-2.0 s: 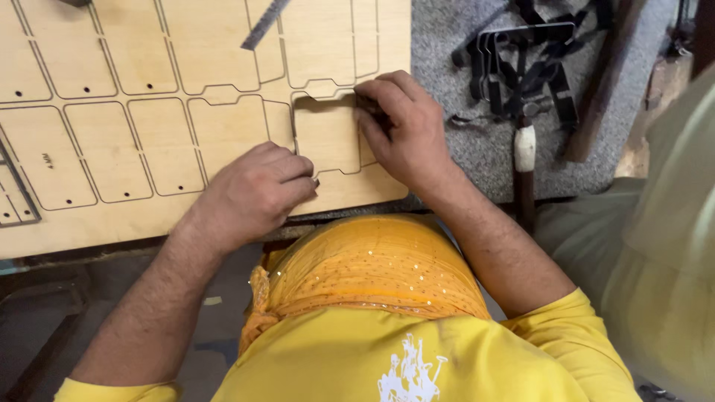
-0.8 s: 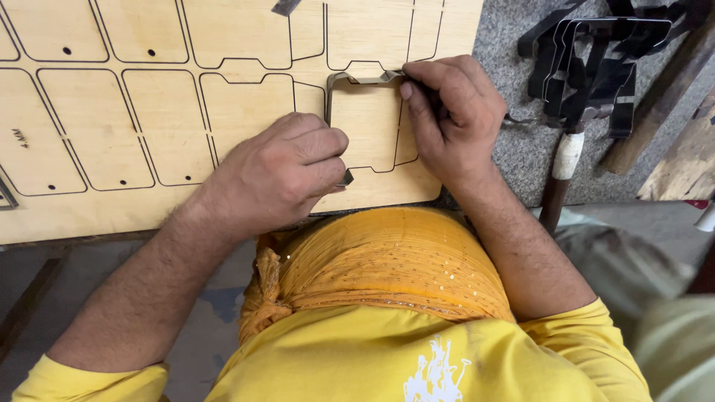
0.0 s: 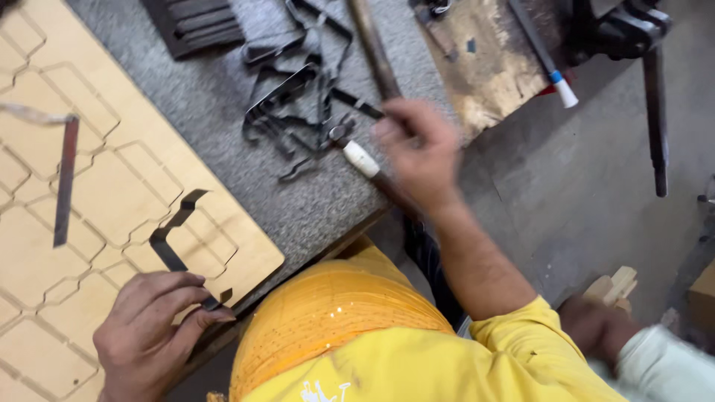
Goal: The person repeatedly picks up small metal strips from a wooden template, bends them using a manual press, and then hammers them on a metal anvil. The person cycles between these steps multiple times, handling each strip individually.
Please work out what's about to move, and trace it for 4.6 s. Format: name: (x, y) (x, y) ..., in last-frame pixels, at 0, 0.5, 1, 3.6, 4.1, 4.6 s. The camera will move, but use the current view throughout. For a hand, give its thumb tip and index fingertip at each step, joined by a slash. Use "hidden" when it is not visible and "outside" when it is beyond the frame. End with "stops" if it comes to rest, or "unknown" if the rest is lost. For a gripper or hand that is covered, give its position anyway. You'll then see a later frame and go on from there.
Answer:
bent steel strip: (159, 238) (273, 211) (527, 79) hidden outside outside
long steel press lever: (656, 123) (656, 123) (656, 123) (616, 249) (605, 257) (601, 259)
left hand: (223, 309)/(200, 291) (332, 285)/(313, 262) (527, 176)/(541, 150) unknown

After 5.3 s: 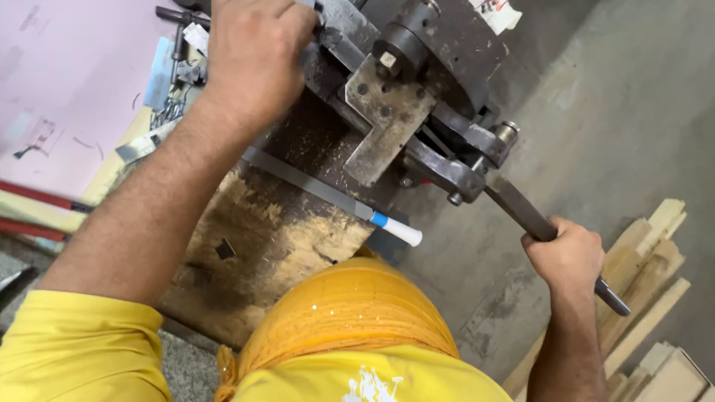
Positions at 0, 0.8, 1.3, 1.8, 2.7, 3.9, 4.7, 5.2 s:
bent steel strip: (317, 16) outside outside outside outside outside (48, 380) (203, 173)
long steel press lever: (553, 240) (522, 127) (522, 127) (522, 127) (522, 127) (522, 127) (522, 127) (465, 235)
left hand: (292, 42)/(305, 39) outside outside outside outside outside (129, 390)/(134, 380) (186, 184)/(193, 181)
right hand: (529, 237)/(538, 233) (199, 352)/(187, 353) outside outside outside outside (275, 288)/(275, 279) (418, 238)/(444, 219)

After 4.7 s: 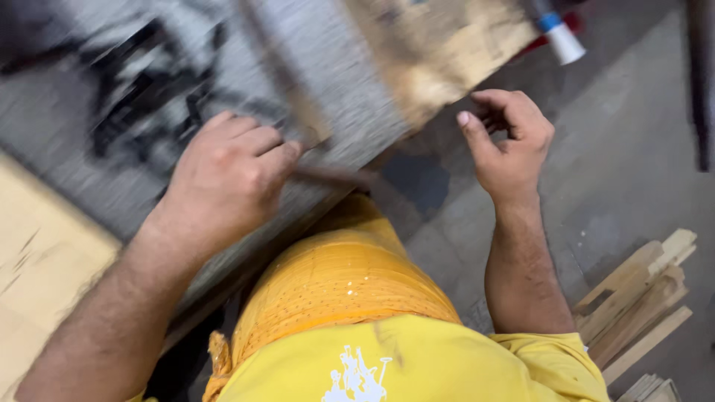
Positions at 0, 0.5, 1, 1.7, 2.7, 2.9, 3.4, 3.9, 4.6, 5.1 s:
bent steel strip: (201, 106) outside outside outside outside (383, 50) (442, 221) (444, 226) (443, 230) (473, 243)
long steel press lever: (702, 89) (583, 160) (639, 200) (634, 194) outside outside stops
left hand: (282, 164)/(293, 152) outside outside outside outside (445, 113)/(453, 103) (465, 272)/(483, 263) (465, 264)/(479, 255) (475, 249)/(478, 242) (459, 251)/(458, 245)
right hand: (461, 113)/(474, 97) (567, 135)/(614, 118) (622, 160)/(636, 168) (612, 168)/(612, 166) (630, 105)/(677, 77) (578, 110)/(603, 93) (501, 126)/(513, 121) (485, 140)/(492, 131) (483, 127)/(486, 118) (479, 120)/(482, 111)

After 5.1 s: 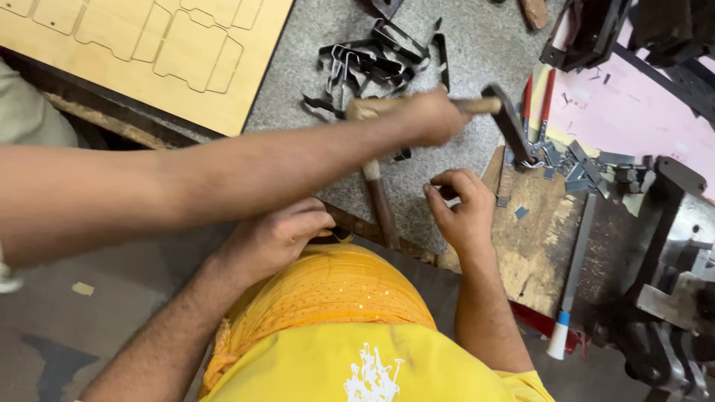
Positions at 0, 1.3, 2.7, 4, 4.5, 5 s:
bent steel strip: (335, 234) (221, 17) (245, 32) stops
left hand: (320, 229)/(326, 221) (196, 55)/(208, 55) (214, 72)/(213, 69) (246, 39)/(243, 17) (239, 28)/(245, 5) (246, 35)/(241, 17)
right hand: (428, 186)/(436, 181) (299, 135)/(302, 127) (248, 106)/(250, 81) (247, 109)/(239, 93) (247, 109)/(244, 97) (247, 109)/(248, 101)

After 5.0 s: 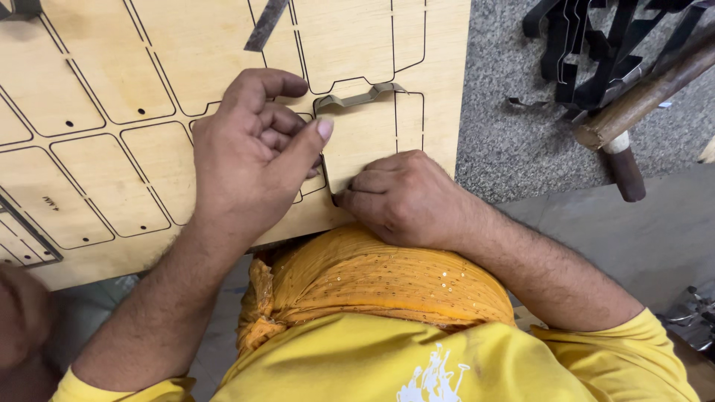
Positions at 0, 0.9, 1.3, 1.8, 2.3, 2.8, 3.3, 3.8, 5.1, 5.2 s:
bent steel strip: (318, 106) (319, 106) (366, 114) outside outside outside outside outside outside outside
long steel press lever: hidden hidden hidden hidden outside outside (652, 386) (650, 397) (695, 398) outside
left hand: (318, 121)/(297, 88) (327, 137)/(305, 104) (370, 156)/(362, 109) (678, 245)/(713, 214) outside outside outside outside outside outside
right hand: (355, 215)/(353, 206) (355, 215)/(352, 207) (384, 232)/(370, 219) (629, 282)/(682, 283) (678, 321)/outside (647, 360)/(646, 366) (627, 357)/(629, 356) (622, 356)/(623, 356) (642, 340)/(656, 339) (695, 350)/outside

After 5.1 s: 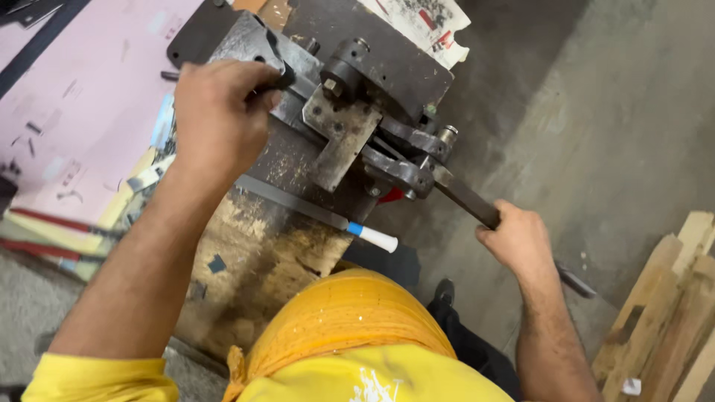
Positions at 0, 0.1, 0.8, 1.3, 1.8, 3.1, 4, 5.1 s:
bent steel strip: (281, 71) (269, 110) outside outside outside outside outside (216, 372)
long steel press lever: (514, 232) (503, 231) outside stops
left hand: (272, 90)/(274, 82) (257, 131)/(256, 118) outside/(156, 396) outside outside outside outside outside
right hand: (479, 225)/(490, 206) (462, 213)/(478, 184) outside outside outside outside outside (251, 331)/(237, 328)

